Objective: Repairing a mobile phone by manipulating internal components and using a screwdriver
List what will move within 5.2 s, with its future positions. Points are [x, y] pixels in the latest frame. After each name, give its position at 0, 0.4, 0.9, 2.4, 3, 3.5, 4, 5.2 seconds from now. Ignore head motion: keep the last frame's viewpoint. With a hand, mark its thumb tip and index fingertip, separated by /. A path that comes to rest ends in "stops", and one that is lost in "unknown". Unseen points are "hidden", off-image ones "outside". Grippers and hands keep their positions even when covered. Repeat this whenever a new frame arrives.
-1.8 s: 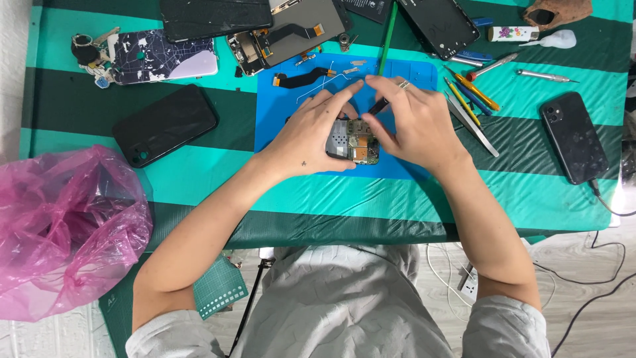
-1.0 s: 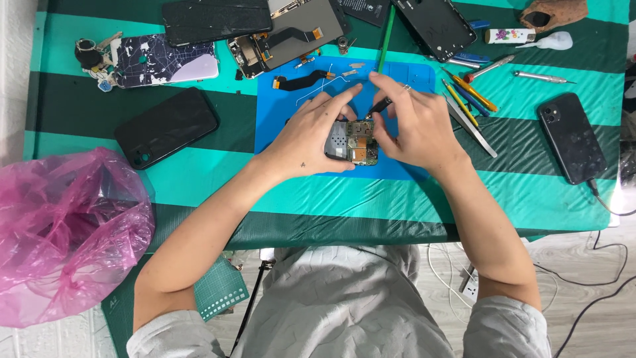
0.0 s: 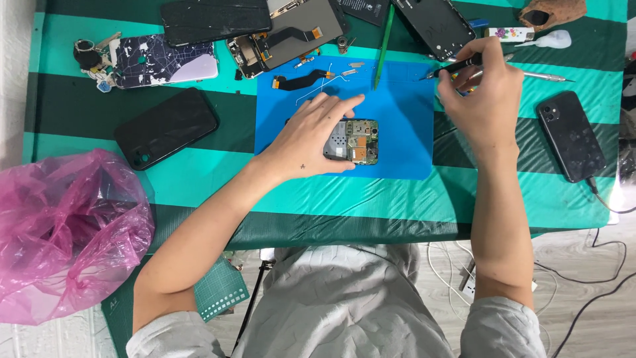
black precision screwdriver: [454, 68] [455, 81] [441, 65] [421, 69] [460, 90] [449, 98] [445, 97] [399, 132]
right hand: [444, 72]/[462, 59] [449, 84]/[453, 76] [430, 63]/[435, 54] [417, 71]/[417, 59] [453, 89]/[450, 88] [444, 101]/[429, 79] [441, 103]/[425, 76] [400, 140]/[388, 132]

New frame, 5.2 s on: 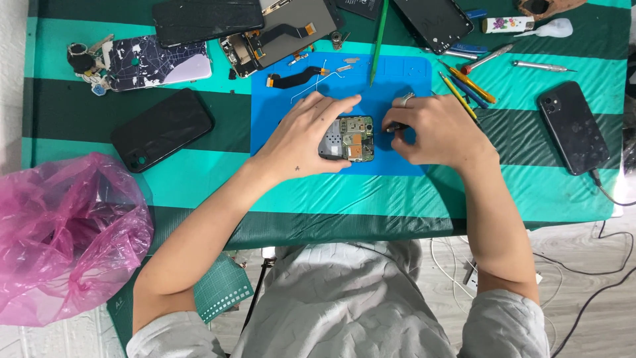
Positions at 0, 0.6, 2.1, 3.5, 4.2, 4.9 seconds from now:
black precision screwdriver: [396, 127] [395, 136] [381, 121] [370, 126] stops
opened phone with exposed circuit board: [327, 138] [326, 138] [316, 130] stops
left hand: [345, 164]/[357, 101] [346, 161]/[346, 129] [344, 148]/[343, 137] [342, 146]/[347, 142] stops
right hand: [398, 135]/[385, 128] [397, 149]/[383, 133] [369, 127]/[372, 103] [357, 134]/[356, 118] [358, 134]/[350, 115] [364, 136]/[354, 107]

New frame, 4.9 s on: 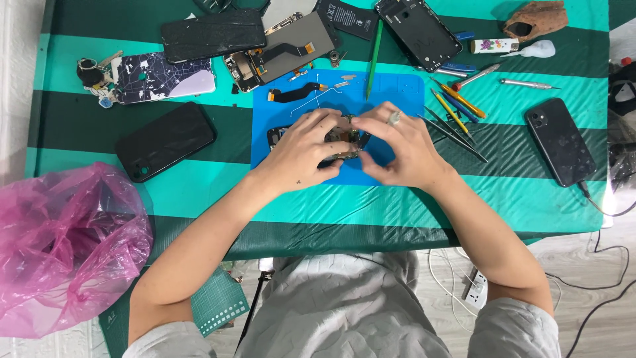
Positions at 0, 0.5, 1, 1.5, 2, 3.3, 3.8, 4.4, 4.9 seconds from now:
black precision screwdriver: [364, 139] [363, 140] [366, 136] [367, 132] [374, 123] [365, 139] [364, 142] [378, 127] [458, 72]
right hand: [360, 148]/[350, 120] [360, 147]/[346, 122] [370, 147]/[351, 111] [362, 141]/[356, 102] [364, 141]/[368, 95] [360, 147]/[353, 127] [360, 152]/[349, 129] [363, 139]/[367, 100] [436, 74]/[460, 63]

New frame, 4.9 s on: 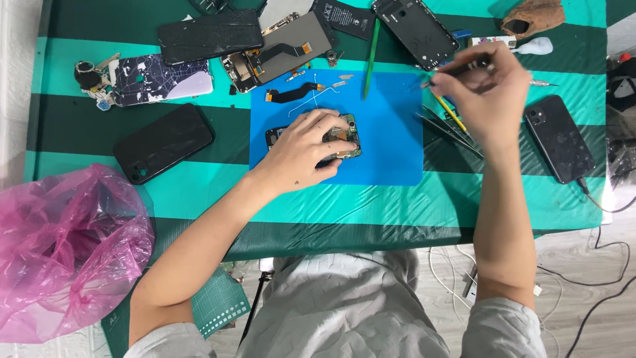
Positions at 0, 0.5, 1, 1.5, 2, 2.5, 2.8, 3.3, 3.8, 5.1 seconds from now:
black precision screwdriver: [455, 71] [453, 92] [439, 100] [436, 100] [434, 100] [435, 101] [434, 102] [434, 102] [435, 102] [412, 101]
right hand: [433, 73]/[457, 61] [440, 95]/[442, 77] [436, 103]/[417, 87] [435, 100]/[414, 82] [425, 96]/[414, 79] [427, 95]/[415, 80] [428, 95]/[414, 81] [428, 97]/[414, 79] [430, 98]/[413, 78] [397, 95]/[392, 81]

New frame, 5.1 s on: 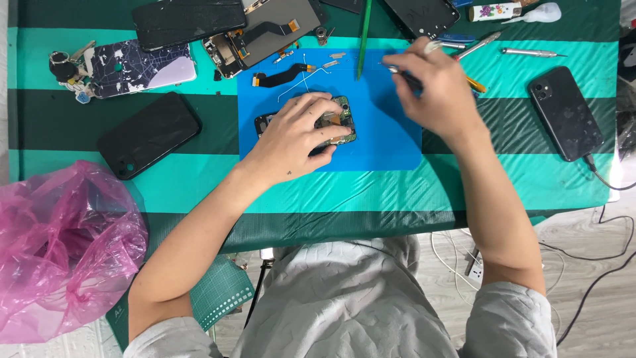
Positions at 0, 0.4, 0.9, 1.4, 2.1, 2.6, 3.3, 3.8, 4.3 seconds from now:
black precision screwdriver: [409, 80] [397, 81] [386, 72] hidden hidden hidden [369, 76] [371, 78] [368, 87]
right hand: [393, 73]/[387, 58] [383, 74]/[377, 57] [366, 69]/[359, 58] [364, 69]/[355, 56] [373, 64]/[351, 50] [372, 70]/[353, 53] [364, 76]/[356, 60] [358, 74]/[355, 61] [347, 81]/[346, 65]

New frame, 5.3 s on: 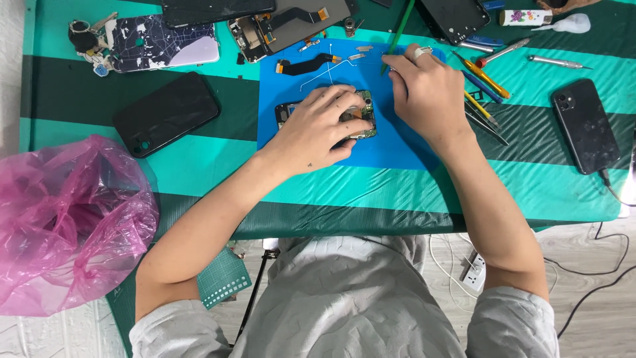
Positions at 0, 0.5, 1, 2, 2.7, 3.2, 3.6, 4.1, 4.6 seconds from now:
black precision screwdriver: [399, 75] [402, 72] [407, 77] [418, 92] [423, 105] [420, 81] [404, 81] [402, 81] hidden
long green pry stick: [400, 27] [400, 27] [400, 27] [400, 27] [401, 20] outside outside [321, 7] [321, 7]
left hand: [354, 138]/[367, 126] [353, 138]/[367, 126] [353, 138]/[366, 127] [337, 87]/[350, 76] [396, 27]/[390, 8] outside [325, 14]/[317, 6] [344, 91]/[337, 88] [353, 139]/[356, 94]
right hand: [394, 68]/[387, 56] [399, 70]/[392, 49] [399, 70]/[393, 50] [403, 90]/[401, 67] [404, 108]/[401, 86] [402, 76]/[402, 60] [392, 73]/[386, 54] [392, 78]/[384, 51] [389, 93]/[383, 95]

